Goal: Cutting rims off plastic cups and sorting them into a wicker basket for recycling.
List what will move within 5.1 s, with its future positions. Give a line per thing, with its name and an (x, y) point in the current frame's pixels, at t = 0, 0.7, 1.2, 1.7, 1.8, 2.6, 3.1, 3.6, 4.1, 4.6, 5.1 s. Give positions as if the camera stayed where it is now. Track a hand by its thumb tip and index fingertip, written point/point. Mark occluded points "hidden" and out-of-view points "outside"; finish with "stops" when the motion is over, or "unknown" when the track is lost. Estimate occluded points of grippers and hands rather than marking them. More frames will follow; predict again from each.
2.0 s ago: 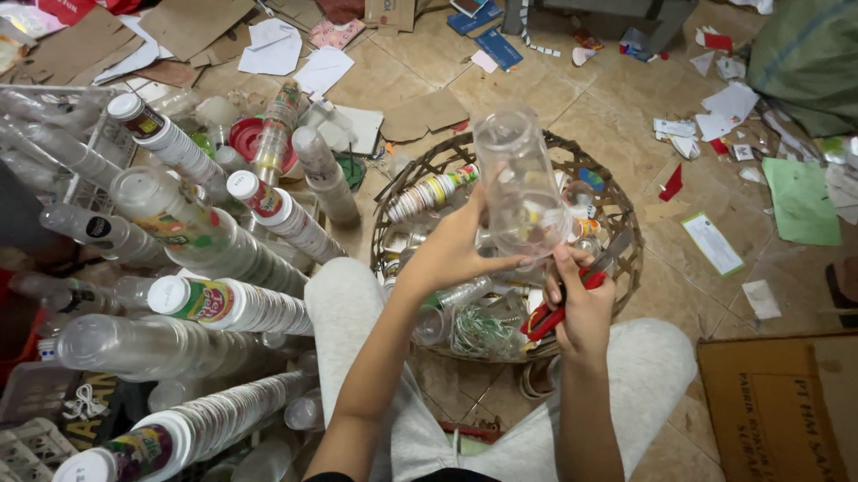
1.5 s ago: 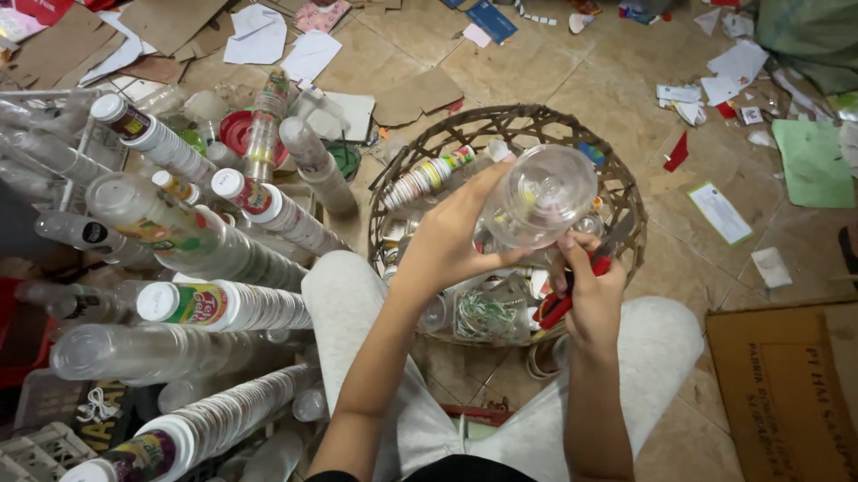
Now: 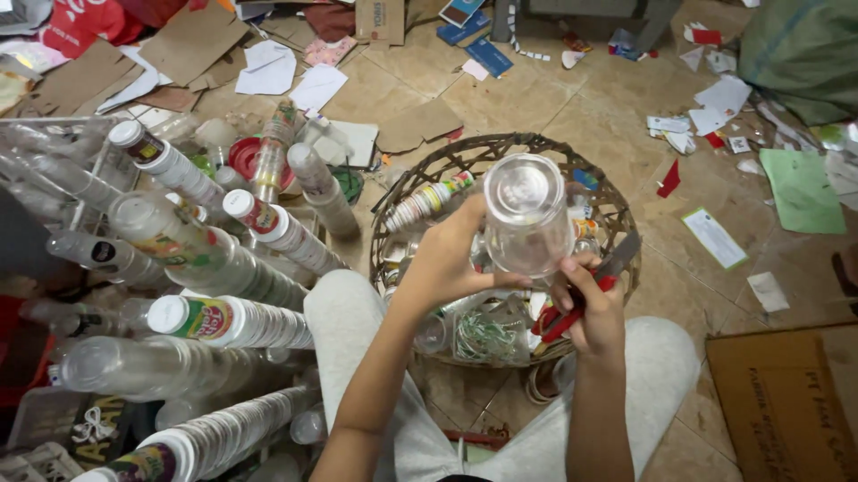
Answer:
clear plastic cup: (527, 218) (614, 211) (603, 215) (581, 205) (573, 207) (528, 268) (520, 278) stops
red utility knife: (586, 295) (552, 315) (541, 316) (532, 314) (531, 314) (553, 303) (586, 292) (578, 288) stops
left hand: (525, 288)/(503, 200) (508, 260)/(510, 217) (495, 237)/(489, 229) (478, 246)/(482, 237) (472, 244)/(477, 233) (520, 246)/(513, 236) (524, 247)/(523, 240) (523, 245)/(521, 245) (524, 248)/(520, 248) (523, 242)/(525, 242) (519, 235)/(517, 246)
right hand: (571, 264)/(573, 267) (576, 266)/(559, 261) (549, 265)/(534, 260) (539, 266)/(527, 264) (533, 268)/(522, 269) (502, 278)/(529, 254) (542, 267)/(552, 264) (538, 267)/(544, 263) stops

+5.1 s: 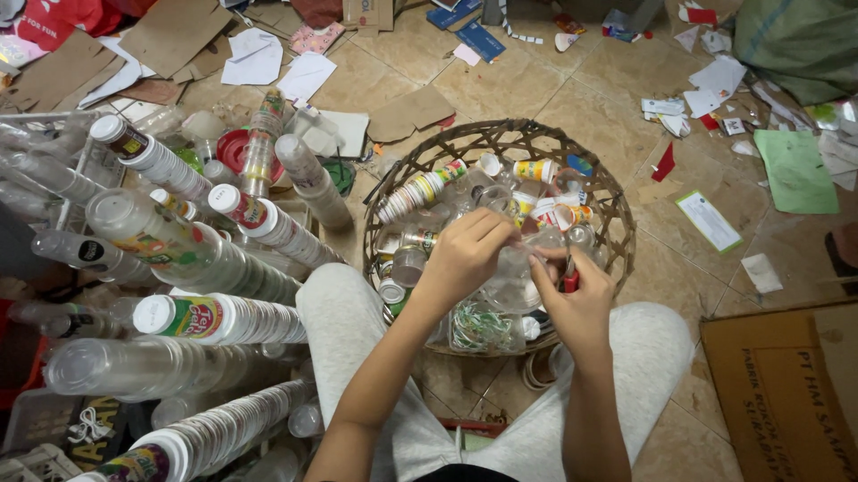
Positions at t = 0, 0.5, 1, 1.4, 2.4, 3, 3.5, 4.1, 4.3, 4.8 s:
clear plastic cup: (512, 270) (516, 272) (533, 263) (579, 252) (484, 204) (451, 203) (442, 227) stops
red utility knife: (570, 276) (578, 278) (613, 278) (659, 287) (543, 291) (535, 287) (522, 294) (521, 290) (522, 287) (524, 282)
left hand: (515, 226)/(513, 237) (523, 234)/(516, 240) (507, 220)/(505, 230) (515, 305)/(505, 292) (451, 227)/(504, 179) (416, 188)/(471, 174) (386, 206)/(453, 180) (410, 215)/(446, 186) stops
right hand: (531, 261)/(536, 255) (534, 264)/(540, 257) (562, 254)/(576, 248) (624, 244)/(640, 249) (518, 278)/(516, 260) (509, 280)/(514, 269) (487, 293)/(498, 278) (490, 284)/(502, 278) (490, 282)/(504, 278) (495, 276)/(508, 272)

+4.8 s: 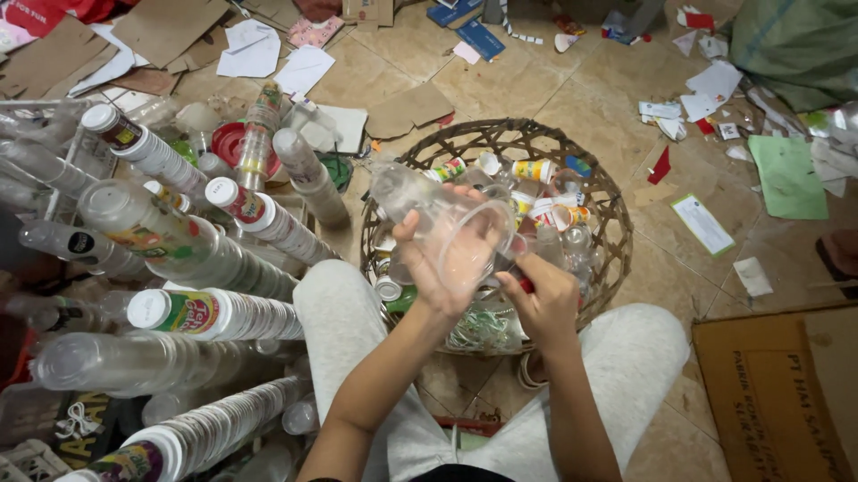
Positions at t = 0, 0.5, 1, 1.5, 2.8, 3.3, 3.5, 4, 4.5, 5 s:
clear plastic cup: (444, 224) (458, 227) (457, 225) (454, 221) (427, 201) (466, 212) (474, 216) (486, 226) (503, 237) (481, 233)
red utility knife: (524, 281) (536, 277) (535, 276) (533, 279) (544, 316) (515, 280) (521, 277) (523, 294) (536, 301) (520, 297)
left hand: (412, 213)/(444, 184) (428, 208)/(463, 191) (422, 199)/(467, 185) (418, 196)/(466, 184) (365, 197)/(443, 167) (425, 189)/(458, 196) (428, 194)/(469, 200) (445, 215)/(493, 212) (461, 209)/(516, 210) (430, 191)/(484, 197)
right hand: (496, 275)/(509, 271) (505, 269)/(518, 267) (512, 274)/(529, 244) (512, 276)/(514, 248) (505, 327)/(517, 319) (518, 253)/(498, 263) (521, 277)/(508, 276) (493, 300)/(516, 287) (506, 302)/(521, 284) (485, 294)/(514, 290)

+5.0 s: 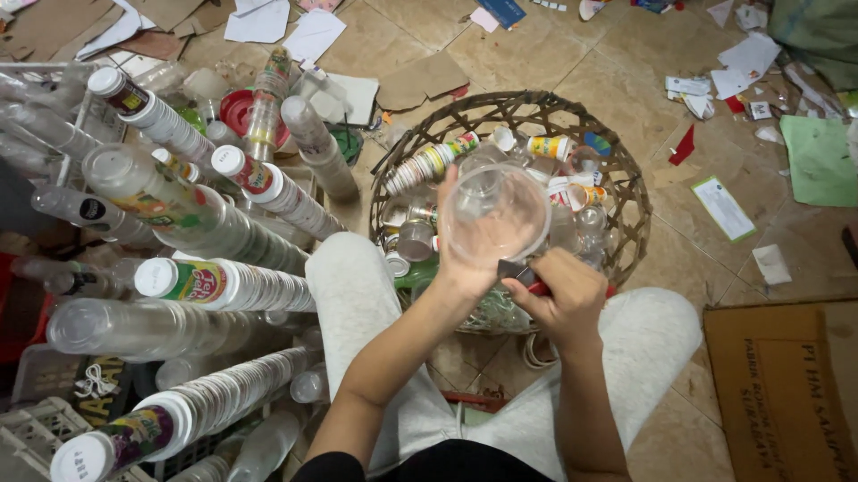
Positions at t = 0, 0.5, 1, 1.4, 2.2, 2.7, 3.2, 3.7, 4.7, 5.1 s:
left hand: (444, 172)/(500, 180) (450, 186)/(489, 185) (448, 191)/(496, 181) (450, 193)/(494, 182) (449, 196)/(491, 183) (450, 197)/(497, 180) (450, 190)/(491, 185) (446, 196)/(498, 185) (453, 195)/(499, 182) (443, 188)/(487, 173)
right hand: (499, 280)/(529, 277) (500, 272)/(525, 276) (500, 275)/(514, 267) (503, 272)/(516, 273) (507, 280)/(527, 278) stops

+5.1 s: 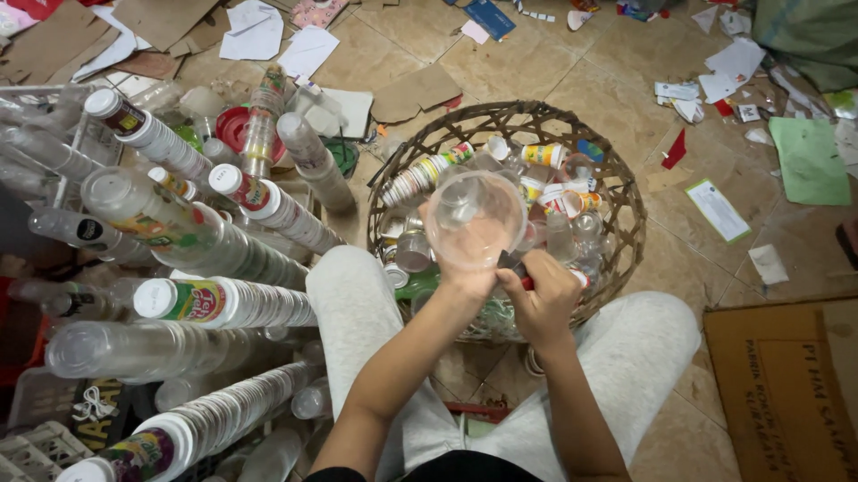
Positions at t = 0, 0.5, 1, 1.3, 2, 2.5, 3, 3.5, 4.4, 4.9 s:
clear plastic cup: (475, 218) (483, 225) (498, 227) (496, 223) (484, 225) (474, 221) (485, 225) stops
red utility knife: (521, 276) (534, 279) (540, 273) (542, 272) (541, 283) (546, 287) (549, 284) (546, 279) (541, 287) (536, 291)
left hand: (436, 193)/(480, 177) (441, 206)/(481, 184) (456, 205)/(497, 189) (454, 204)/(496, 197) (441, 201)/(484, 188) (423, 198)/(477, 173) (439, 204)/(485, 178) (442, 203)/(484, 177) (442, 195)/(483, 190) (437, 192)/(485, 179)
right hand: (493, 270)/(518, 282) (511, 272)/(523, 283) (519, 268)/(527, 278) (520, 267)/(529, 280) (513, 276)/(538, 285) (516, 288)/(534, 282) (518, 280)/(539, 283) (514, 275)/(536, 258) (524, 279)/(523, 266) (526, 279)/(524, 266)

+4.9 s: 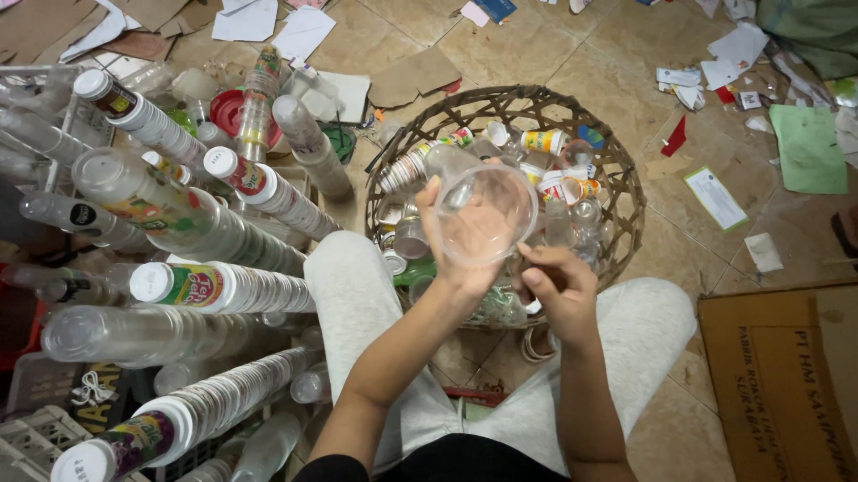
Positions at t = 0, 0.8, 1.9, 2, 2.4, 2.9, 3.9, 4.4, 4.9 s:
clear plastic cup: (481, 212) (500, 214) (470, 191) (469, 192) (471, 199) (458, 198) (456, 199) (444, 199) (462, 201)
red utility knife: (536, 281) (631, 259) (555, 264) (555, 264) (557, 261) (554, 260) (564, 260) (536, 276) (550, 268)
left hand: (435, 182)/(485, 168) (461, 193)/(498, 189) (479, 209)/(451, 143) (482, 213)/(449, 142) (488, 218)/(447, 144) (473, 215)/(438, 148) (455, 215)/(447, 154) (437, 220)/(434, 144) (482, 228)/(441, 143)
right hand: (526, 269)/(524, 257) (611, 236)/(625, 214) (519, 236)/(524, 237) (518, 240)/(526, 243) (526, 232)/(532, 236) (521, 237)/(532, 227) (536, 244)/(539, 236) (508, 270)/(528, 274) (518, 256)/(540, 262)

